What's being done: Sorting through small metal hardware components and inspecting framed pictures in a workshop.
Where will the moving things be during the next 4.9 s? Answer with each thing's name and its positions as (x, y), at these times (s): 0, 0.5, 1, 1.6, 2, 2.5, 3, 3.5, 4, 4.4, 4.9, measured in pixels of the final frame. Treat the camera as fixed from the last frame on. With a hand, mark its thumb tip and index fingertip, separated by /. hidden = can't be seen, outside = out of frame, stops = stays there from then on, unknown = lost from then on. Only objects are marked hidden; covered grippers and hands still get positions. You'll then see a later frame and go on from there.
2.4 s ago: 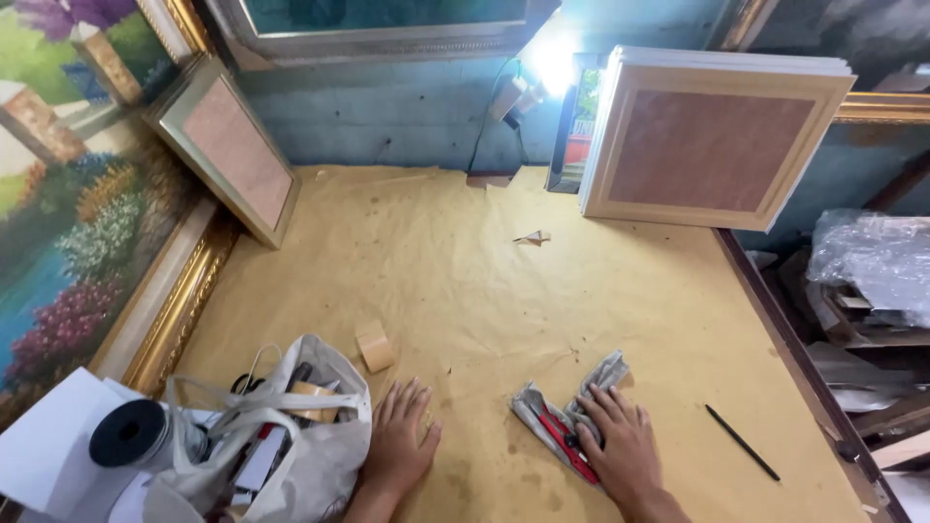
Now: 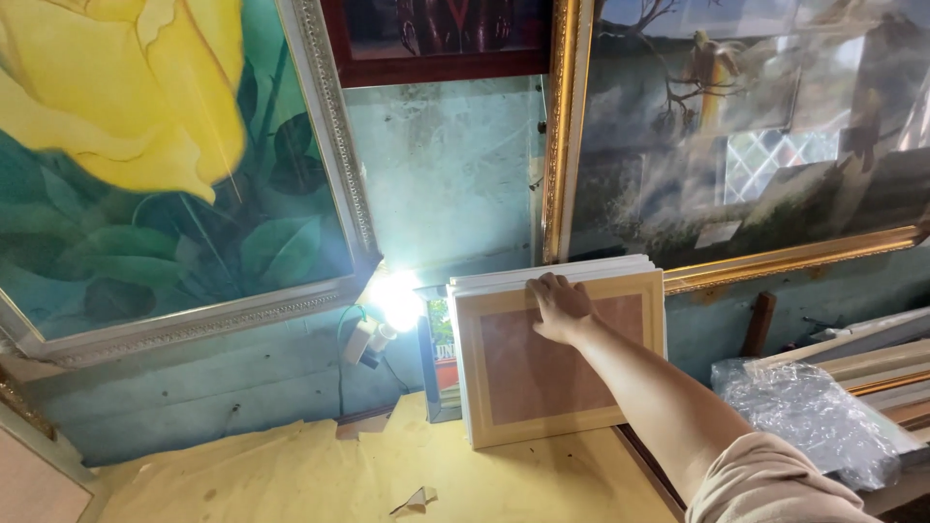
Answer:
white-framed graduation photo: (559, 360) (590, 388) outside outside outside outside outside outside outside outside outside
right hand: (539, 320)/(532, 284) (576, 361)/(572, 340) (588, 506)/(584, 505) outside outside outside outside outside outside outside outside

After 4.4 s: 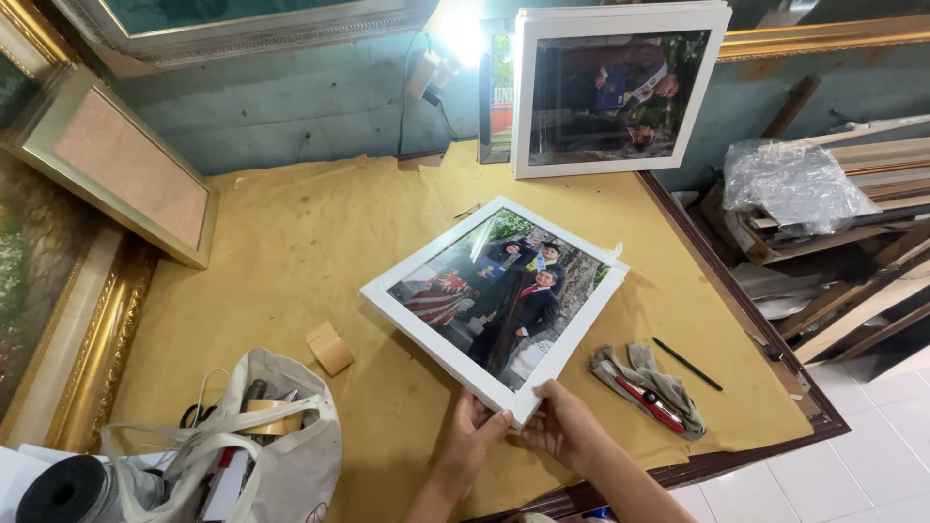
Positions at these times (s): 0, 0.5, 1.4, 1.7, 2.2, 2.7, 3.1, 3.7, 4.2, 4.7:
white-framed graduation photo: (494, 302) (493, 302) (490, 303) (483, 310) (506, 289) (491, 312) (502, 309) (508, 311) stops
left hand: (513, 414)/(500, 374) (502, 402)/(498, 375) (496, 395)/(484, 380) (462, 401)/(453, 389) (397, 363)/(410, 365) (510, 374)/(511, 374) (513, 374)/(507, 380) (541, 371)/(519, 379) (530, 373)/(515, 381) (522, 369)/(507, 373)
right hand: (532, 392)/(522, 396) (516, 396)/(515, 395) (522, 376)/(512, 382) (583, 313)/(575, 327) (588, 327)/(570, 330) (596, 370)/(585, 375) (635, 367)/(617, 382) (632, 390)/(614, 389) (641, 378)/(626, 384) (604, 382)/(600, 375)

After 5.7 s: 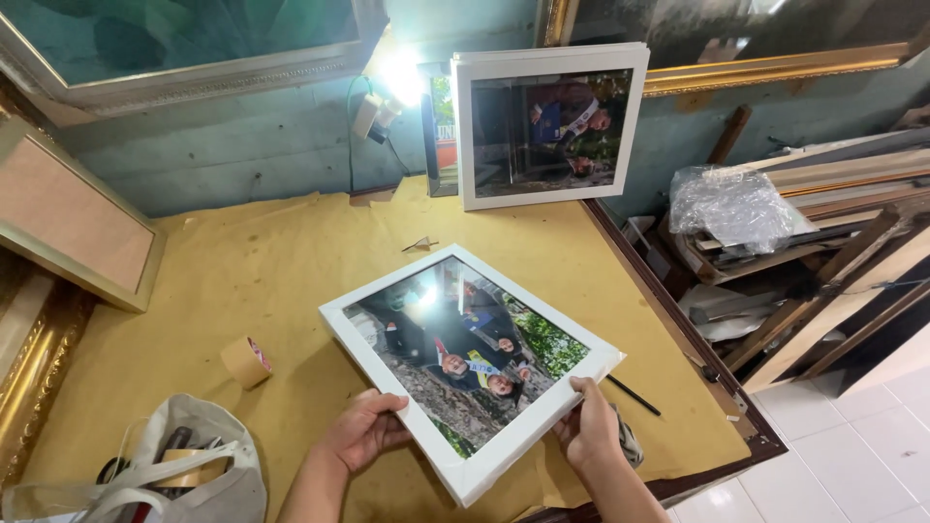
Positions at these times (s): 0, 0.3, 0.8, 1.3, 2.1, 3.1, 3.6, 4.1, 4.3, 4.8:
white-framed graduation photo: (465, 356) (479, 351) (531, 287) (519, 283) (385, 360) (330, 378) stops
canvas tote bag of hardware: (186, 468) (186, 468) (186, 468) (186, 468) (186, 468) outside (221, 520) (249, 508) (263, 504) (270, 493)
dark brown tape roll: (192, 468) (192, 468) (192, 468) (192, 468) (192, 468) (192, 468) (192, 468) (192, 468) (192, 468) (318, 417)
left hand: (408, 403)/(406, 401) (416, 393)/(414, 390) (393, 372)/(400, 373) (399, 326)/(412, 318) (321, 373)/(311, 393) outside outside outside outside/(138, 518) outside
right hand: (572, 380)/(573, 384) (538, 380)/(541, 380) (547, 349)/(564, 346) (523, 371)/(531, 375) (443, 471)/(397, 432) (229, 479)/(220, 439) outside outside/(200, 506) (235, 508)/(218, 503) (308, 439)/(292, 437)

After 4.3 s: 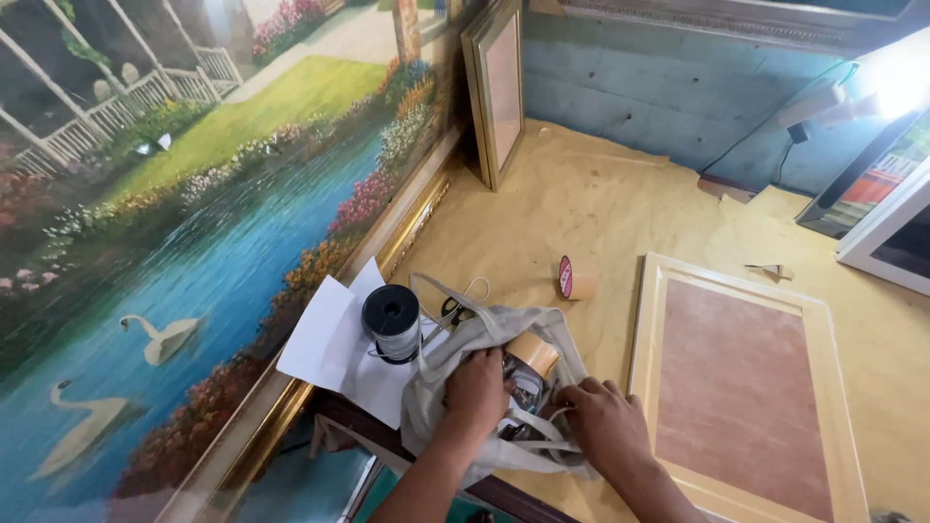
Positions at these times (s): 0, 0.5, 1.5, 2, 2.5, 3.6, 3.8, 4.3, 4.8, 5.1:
dark brown tape roll: (532, 354) (636, 377) (646, 329) (511, 273) (448, 253) (430, 264) stops
tan tape roll with pink core: hidden (537, 387) (610, 283) (501, 241) hidden (461, 258) stops
small clear bottle with silver cap: hidden hidden (472, 292) (459, 249) (411, 267) (405, 247) stops
left hand: (511, 387)/(501, 365) (510, 411)/(519, 376) (486, 293)/(476, 283) (462, 258)/(457, 242) (406, 264)/(411, 247) (463, 361)/(485, 349) (479, 366)/(489, 345) (483, 378)/(481, 359) (478, 387)/(485, 355) (470, 387)/(488, 359)
right hand: (575, 413)/(559, 397) (635, 394)/(619, 382) (627, 297)/(629, 266) (531, 267)/(522, 254) (455, 252)/(458, 266) (538, 415)/(519, 387) (534, 381)/(528, 383) (520, 381)/(501, 354) (516, 386)/(503, 376) (544, 392)/(535, 393)

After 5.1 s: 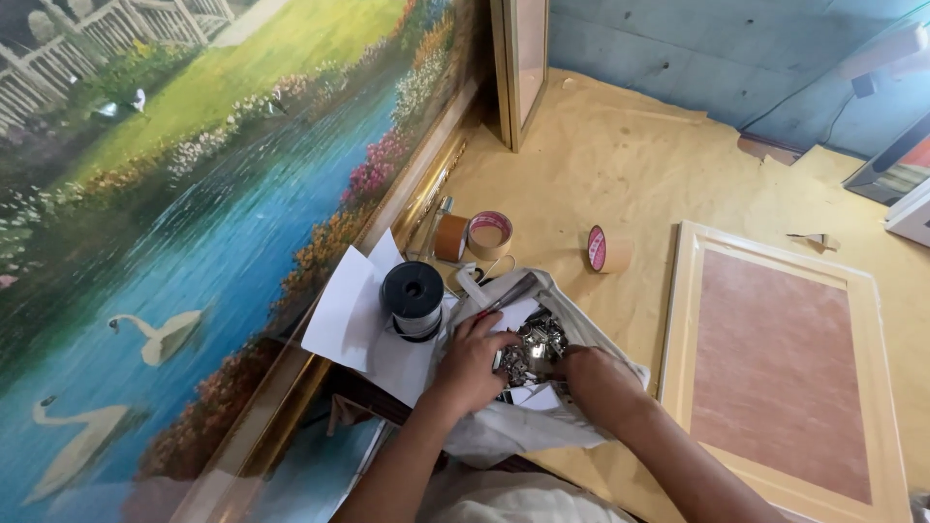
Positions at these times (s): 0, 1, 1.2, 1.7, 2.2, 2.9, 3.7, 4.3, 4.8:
left hand: (500, 376)/(518, 347) (502, 378)/(516, 340) (506, 376)/(518, 340) (502, 376)/(516, 328) (497, 374)/(511, 319) (497, 374)/(512, 320) (495, 371)/(512, 317) (490, 364)/(511, 315) (485, 359)/(507, 313)
right hand: (577, 380)/(568, 381) (557, 365)/(556, 350) (554, 363)/(548, 350) (550, 363)/(532, 337) (548, 359)/(532, 341) (566, 343)/(548, 324) (531, 365)/(524, 361) (515, 380)/(509, 361) (517, 358)/(507, 347)

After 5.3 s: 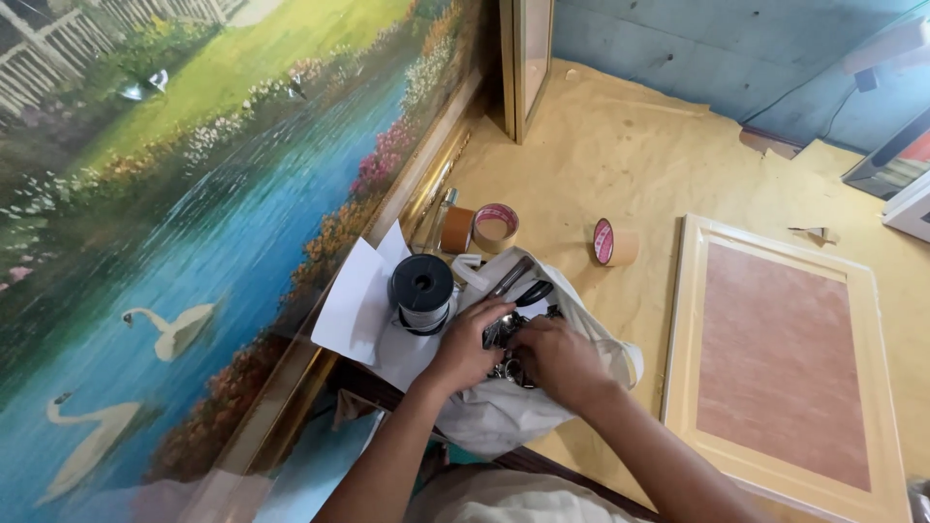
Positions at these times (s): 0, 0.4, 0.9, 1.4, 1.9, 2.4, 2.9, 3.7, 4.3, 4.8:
left hand: (496, 349)/(517, 306) (493, 350)/(516, 306) (494, 350)/(518, 308) (493, 351)/(518, 310) (494, 352)/(519, 310) (496, 352)/(521, 311) (496, 352)/(521, 316) (498, 351)/(523, 317) (551, 335)/(549, 326) (562, 350)/(560, 344)
right hand: (523, 361)/(515, 352) (534, 358)/(534, 354) (552, 328)/(551, 318) (541, 356)/(535, 348) (531, 352)/(528, 343) (537, 340)/(537, 339) (542, 355)/(537, 343) (533, 360)/(536, 354) (550, 332)/(561, 345) (563, 337)/(568, 351)

